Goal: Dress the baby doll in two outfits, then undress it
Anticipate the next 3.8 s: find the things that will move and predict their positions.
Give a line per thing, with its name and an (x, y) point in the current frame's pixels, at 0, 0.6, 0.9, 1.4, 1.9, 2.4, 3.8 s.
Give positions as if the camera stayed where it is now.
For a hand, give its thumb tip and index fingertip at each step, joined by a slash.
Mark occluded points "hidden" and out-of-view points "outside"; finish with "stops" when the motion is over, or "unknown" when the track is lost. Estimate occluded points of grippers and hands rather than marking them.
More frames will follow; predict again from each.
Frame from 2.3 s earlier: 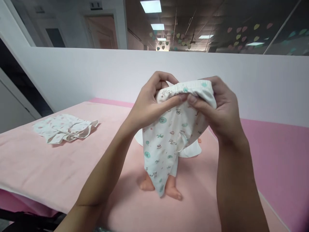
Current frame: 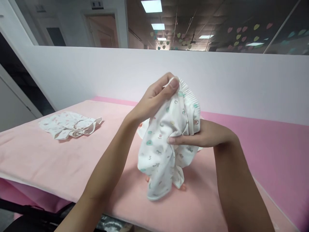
white baby pants with green print: (170, 134) (174, 132) (177, 129) (180, 133) (186, 119) (179, 125) (162, 189)
left hand: (179, 81)/(178, 94) (171, 90)/(175, 102) (172, 100)/(177, 103) (169, 109)/(178, 104) (172, 106)/(183, 99) (173, 94)/(177, 101) (152, 173)/(153, 170)
right hand: (173, 144)/(161, 129) (175, 140)/(162, 126) (182, 126)/(170, 115) (184, 130)/(172, 117) (198, 105)/(191, 106) (182, 128)/(175, 121) (167, 170)/(167, 168)

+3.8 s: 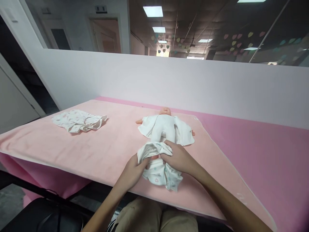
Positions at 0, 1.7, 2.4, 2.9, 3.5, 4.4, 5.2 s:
white baby pants with green print: (158, 166) (166, 160) (164, 159) (160, 156) (162, 159) (166, 159) (166, 158)
left hand: (151, 155)/(151, 155) (173, 142)/(170, 143) (165, 145)/(169, 144) unknown
right hand: (162, 153)/(162, 152) (173, 147)/(171, 143) (171, 144)/(169, 149) (170, 156)/(161, 147) (170, 148)/(163, 150) (173, 142)/(166, 142) (171, 149)/(165, 146)

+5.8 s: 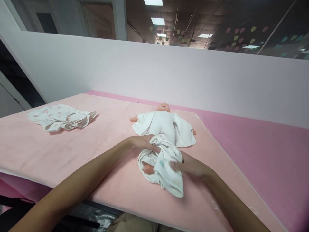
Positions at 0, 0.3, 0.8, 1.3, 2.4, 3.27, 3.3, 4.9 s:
white baby pants with green print: (163, 164) (163, 161) (163, 160) (161, 160) (169, 177) (166, 169) (166, 167) (162, 152)
left hand: (163, 154)/(169, 147) (159, 162)/(165, 155) (162, 158)/(168, 153) (162, 164)/(172, 153) (167, 170)/(167, 162) (167, 165)/(167, 146) (166, 163)/(167, 146) (149, 129)/(152, 134)
right hand: (170, 163)/(159, 151) (174, 160)/(160, 150) (176, 166)/(160, 148) (168, 158)/(160, 144) (176, 176)/(180, 177) (176, 167)/(176, 162) (177, 165)/(177, 161) (174, 134)/(165, 134)

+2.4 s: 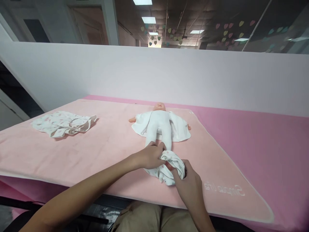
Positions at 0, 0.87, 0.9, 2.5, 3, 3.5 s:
white baby pants with green print: (167, 168) (163, 160) (163, 159) (160, 147) (159, 147) (160, 135)
baby doll in white top: (159, 125) (161, 125) (161, 124) (158, 122) (158, 122) (160, 119)
left hand: (165, 161)/(164, 155) (164, 157)/(163, 141) (163, 155)/(164, 141) (147, 128)/(150, 132) (148, 127)/(154, 129) unknown
right hand: (173, 166)/(176, 167) (172, 158)/(171, 154) (172, 157)/(173, 153) (170, 130)/(162, 131) (169, 130)/(167, 133) (169, 117)/(169, 122)

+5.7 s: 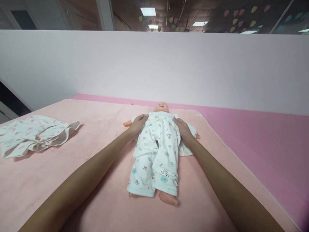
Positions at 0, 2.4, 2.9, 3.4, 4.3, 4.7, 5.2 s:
right hand: (172, 116)/(176, 125) (175, 127)/(179, 127) (172, 137)/(166, 129) (174, 131)/(174, 126) (174, 136)/(170, 132) (171, 130)/(167, 126) (167, 133)/(165, 128)

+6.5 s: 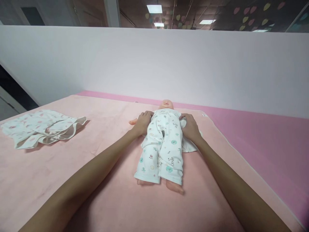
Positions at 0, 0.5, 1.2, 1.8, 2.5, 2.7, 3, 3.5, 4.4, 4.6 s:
left hand: (156, 124)/(155, 117) (155, 125)/(154, 117) (156, 123)/(154, 117) (155, 124)/(153, 118) (156, 122)/(154, 118) (153, 121)/(153, 117) (153, 116)/(153, 117) (145, 140)/(146, 137) (130, 186)/(132, 183) (131, 184)/(133, 179)
right hand: (181, 124)/(179, 119) (180, 125)/(179, 121) (181, 125)/(179, 120) (181, 123)/(179, 119) (183, 124)/(180, 120) (182, 124)/(181, 121) (182, 125)/(181, 122) (173, 153)/(171, 150) (159, 192)/(162, 195) (156, 188)/(159, 183)

